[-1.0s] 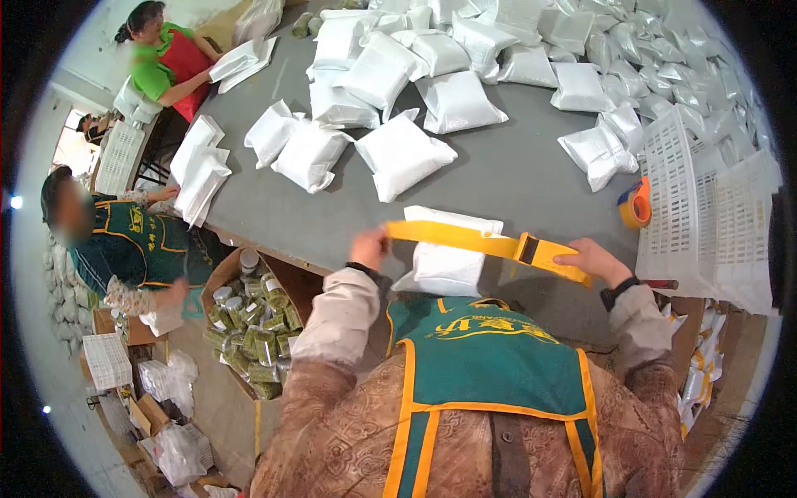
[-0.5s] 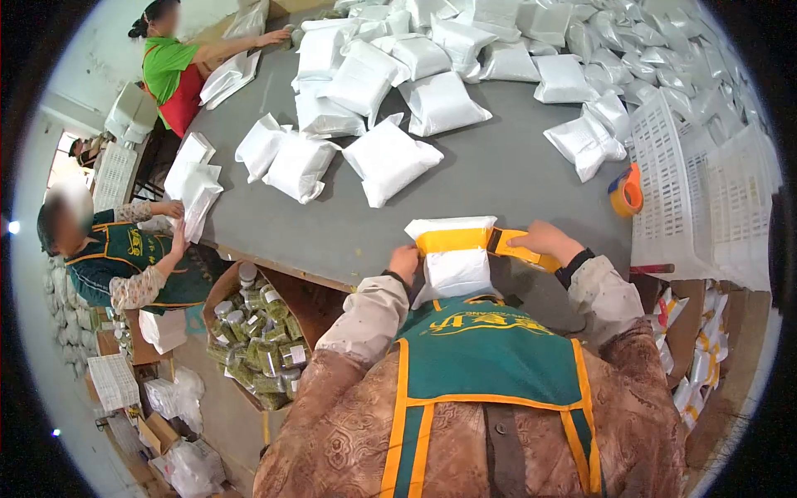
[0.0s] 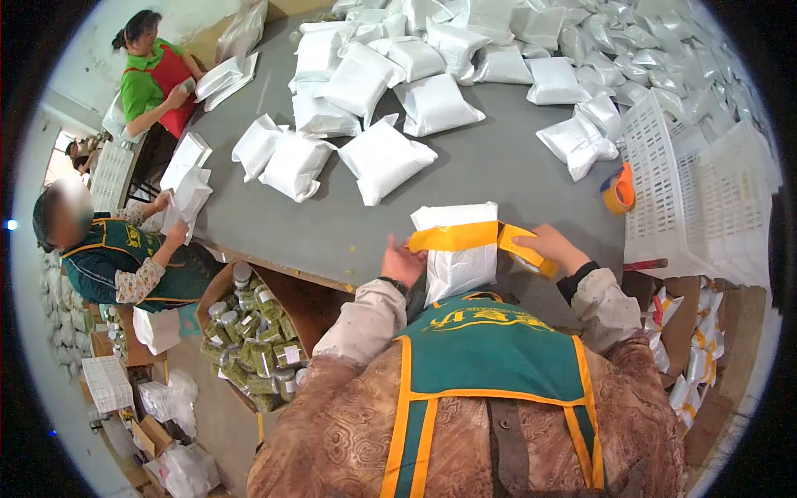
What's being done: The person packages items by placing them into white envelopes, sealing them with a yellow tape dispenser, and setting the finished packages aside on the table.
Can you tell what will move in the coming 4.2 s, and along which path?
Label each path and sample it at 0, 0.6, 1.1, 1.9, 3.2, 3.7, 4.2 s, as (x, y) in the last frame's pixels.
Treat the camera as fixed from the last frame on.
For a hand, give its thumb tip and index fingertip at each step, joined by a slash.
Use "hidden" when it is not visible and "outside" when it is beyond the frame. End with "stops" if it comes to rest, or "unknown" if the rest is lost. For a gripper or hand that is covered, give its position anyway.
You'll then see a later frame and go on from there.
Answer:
white padded envelope with yellow tape band: (458, 251) (473, 250) (456, 240) (424, 247) (394, 252) (396, 239) (641, 269)
yellow tape dispenser: (528, 250) (531, 252) (524, 250) (479, 237) (458, 235) (478, 221) (447, 206)
left hand: (399, 235)/(418, 231) (432, 222)/(452, 223) (411, 212)/(425, 217) (406, 249)/(398, 252) (368, 249)/(380, 247) (358, 249)/(377, 237) (416, 206)/(405, 173)
right hand: (515, 241)/(529, 246) (518, 243)/(534, 247) (516, 240)/(530, 246) (482, 232)/(490, 240) (438, 241)/(446, 230) (475, 228)/(490, 201) (654, 274)/(651, 248)

